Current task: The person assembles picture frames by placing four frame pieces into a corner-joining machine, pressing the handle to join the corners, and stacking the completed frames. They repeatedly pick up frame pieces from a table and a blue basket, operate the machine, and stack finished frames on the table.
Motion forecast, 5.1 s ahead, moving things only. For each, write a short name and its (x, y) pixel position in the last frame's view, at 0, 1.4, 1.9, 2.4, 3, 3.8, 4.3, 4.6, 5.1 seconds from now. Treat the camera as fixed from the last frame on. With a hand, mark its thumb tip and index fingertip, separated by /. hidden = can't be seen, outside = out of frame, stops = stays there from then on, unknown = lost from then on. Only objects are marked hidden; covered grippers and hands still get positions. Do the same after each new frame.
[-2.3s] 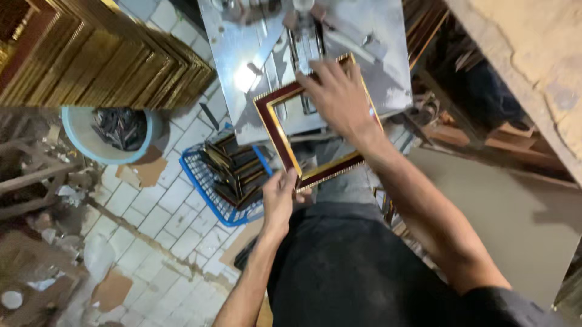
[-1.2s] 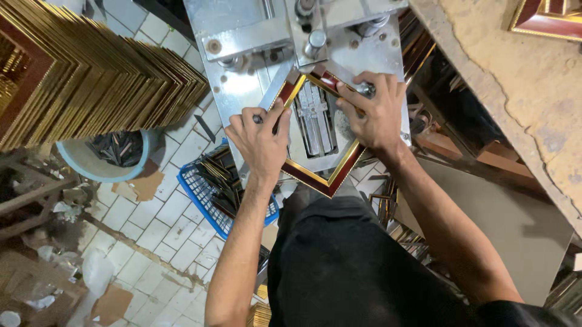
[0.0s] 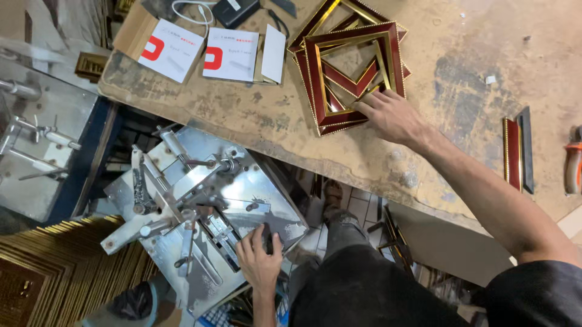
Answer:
stack of square picture frames: (346, 59) (402, 99) (432, 82) (451, 52) outside outside outside hidden hidden
left hand: (274, 233)/(260, 226) (345, 90)/(353, 83) (393, 88)/(386, 85) (403, 74)/(394, 65) (397, 34)/(385, 28) (427, 25)/(411, 23) (363, 148)/(365, 141) (316, 204)/(315, 196) (271, 287)/(268, 277)
right hand: (367, 125)/(351, 99) (491, 118)/(461, 92) (478, 104)/(505, 59) (496, 80)/(496, 64) outside/(485, 4) outside (484, 115)/(472, 116) (415, 132)/(406, 135) (357, 186)/(350, 186)

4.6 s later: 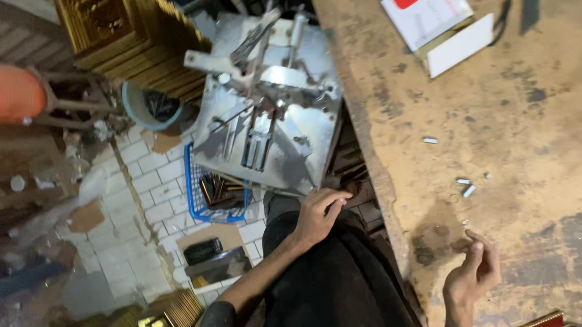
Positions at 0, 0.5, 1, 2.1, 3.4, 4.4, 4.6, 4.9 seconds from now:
bundle of mitred frame pieces: hidden hidden hidden hidden (240, 201) (240, 201) (239, 203) (232, 190)
left hand: (342, 202)/(348, 197) (252, 210)/(257, 203) (222, 233)/(223, 225) (178, 252)/(174, 251) (236, 196)/(235, 210) (243, 200)/(239, 203) (246, 203)/(245, 204) (232, 194)/(230, 197)
right hand: (478, 245)/(468, 237) (384, 225)/(379, 218) (310, 195)/(310, 192) (232, 221)/(242, 221) (244, 195)/(248, 184) (245, 204)/(247, 201) (248, 206)/(249, 197) (241, 197)/(243, 187)

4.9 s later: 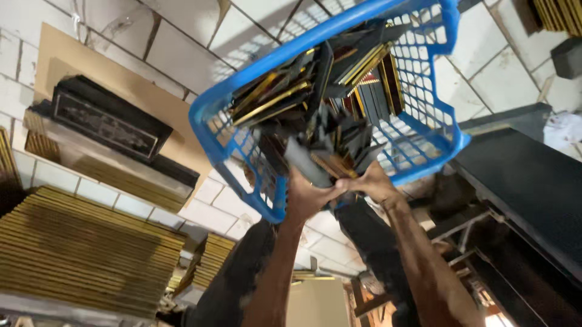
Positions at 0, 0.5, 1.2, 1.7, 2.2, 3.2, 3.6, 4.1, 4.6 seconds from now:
bundle of mitred frame pieces: (332, 150) (366, 253) outside outside outside outside stops
left hand: (344, 183)/(318, 157) outside/(349, 249) outside outside outside outside outside outside outside
right hand: (337, 186)/(341, 151) (390, 282)/(413, 227) outside outside outside outside outside outside outside

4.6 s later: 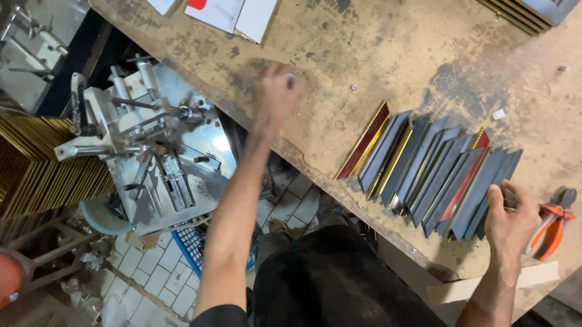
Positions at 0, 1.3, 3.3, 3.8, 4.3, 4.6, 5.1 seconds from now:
small metal V-nail strips: (290, 81) (218, 224) hidden hidden hidden hidden hidden
red and gold frame piece: (362, 141) (362, 141) (362, 141) (362, 141) (362, 141) (362, 141) (396, 125)
left hand: (295, 79)/(294, 73) (251, 207)/(258, 189) unknown
right hand: (494, 190)/(504, 185) (258, 218)/(243, 205) unknown

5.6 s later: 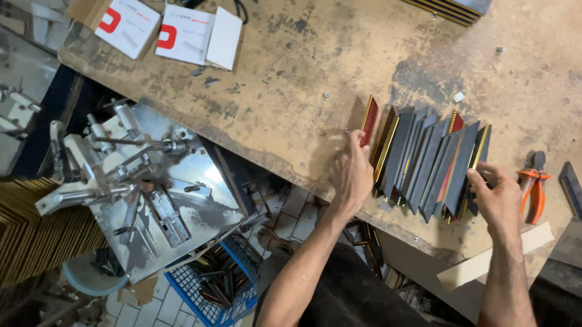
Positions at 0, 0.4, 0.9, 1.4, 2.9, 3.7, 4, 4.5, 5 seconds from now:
red and gold frame piece: (367, 125) (211, 227) (141, 214) (152, 206) (146, 223) stops
red and gold frame piece: (479, 154) (353, 177) (196, 204) (195, 185) (188, 200) stops
red and gold frame piece: hidden hidden hidden hidden hidden (249, 210) (208, 254) (145, 244) (159, 201)
red and gold frame piece: hidden hidden hidden hidden hidden (424, 143) (335, 160) (182, 188) (210, 186)
left hand: (364, 147)/(355, 134) (221, 239)/(215, 226) (164, 229)/(153, 224) (171, 219)/(159, 210) (292, 187)/(290, 172) (253, 229)/(248, 226) (210, 270)/(205, 264) (141, 273)/(138, 260) (164, 224)/(156, 216)
right hand: (473, 173)/(478, 169) (486, 176)/(484, 177) (223, 213)/(215, 199) (211, 193)/(202, 183) (401, 163)/(382, 148) (455, 151)/(426, 139) (396, 153)/(378, 141) (211, 200)/(189, 189) (227, 204)/(221, 193)

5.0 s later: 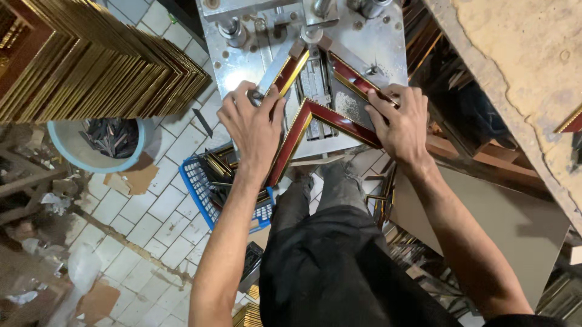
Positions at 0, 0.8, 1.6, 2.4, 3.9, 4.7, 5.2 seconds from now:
red and gold frame piece: (356, 80) (334, 66) hidden hidden hidden hidden hidden
red and gold square frame: hidden hidden (318, 116) (323, 154) (410, 136) outside outside
red and gold frame piece: hidden hidden hidden hidden outside outside (291, 92)
left hand: (282, 108)/(276, 95) (289, 96)/(283, 80) (289, 94)/(280, 84) (271, 182)/(276, 176) (345, 174)/(335, 158) (550, 110)/(548, 92) (279, 125)/(275, 114)
right hand: (368, 110)/(369, 94) (340, 86)/(344, 71) (340, 90)/(342, 74) (330, 126)/(335, 104) (448, 161)/(455, 154) outside (378, 122)/(378, 104)

